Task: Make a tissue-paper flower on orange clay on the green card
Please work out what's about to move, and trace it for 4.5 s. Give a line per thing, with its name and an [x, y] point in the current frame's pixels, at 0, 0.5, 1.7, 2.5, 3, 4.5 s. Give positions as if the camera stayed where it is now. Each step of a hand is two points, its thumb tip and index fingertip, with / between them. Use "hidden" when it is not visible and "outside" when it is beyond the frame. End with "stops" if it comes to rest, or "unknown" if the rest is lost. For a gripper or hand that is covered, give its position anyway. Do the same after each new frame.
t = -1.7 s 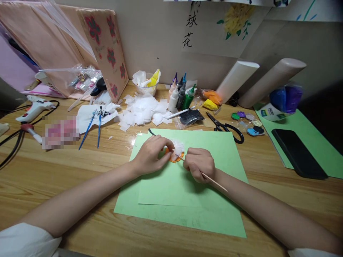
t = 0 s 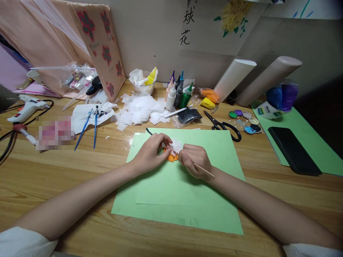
thin wooden stick: [195, 165] [198, 165] [203, 169] [203, 168] [190, 167] [198, 171]
small white tissue square: hidden hidden hidden [144, 126] [152, 139] [165, 151]
left hand: [170, 149]/[171, 144] [166, 144]/[168, 141] [146, 128]/[146, 118] [148, 126]/[150, 116] [151, 131]/[157, 132] [163, 138]/[167, 150]
right hand: [183, 153]/[184, 167] [185, 153]/[186, 168] [191, 157]/[191, 170] [191, 155]/[189, 170] [178, 159]/[180, 169] [185, 165]/[181, 173]

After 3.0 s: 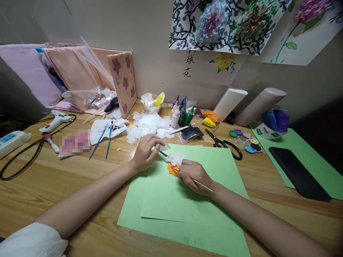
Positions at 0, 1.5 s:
thin wooden stick: [194, 181] [201, 184]
small white tissue square: [160, 153] [170, 164]
left hand: [159, 145]/[164, 146] [169, 152]/[172, 163]
right hand: [182, 172]/[184, 183] [189, 178]/[186, 186]

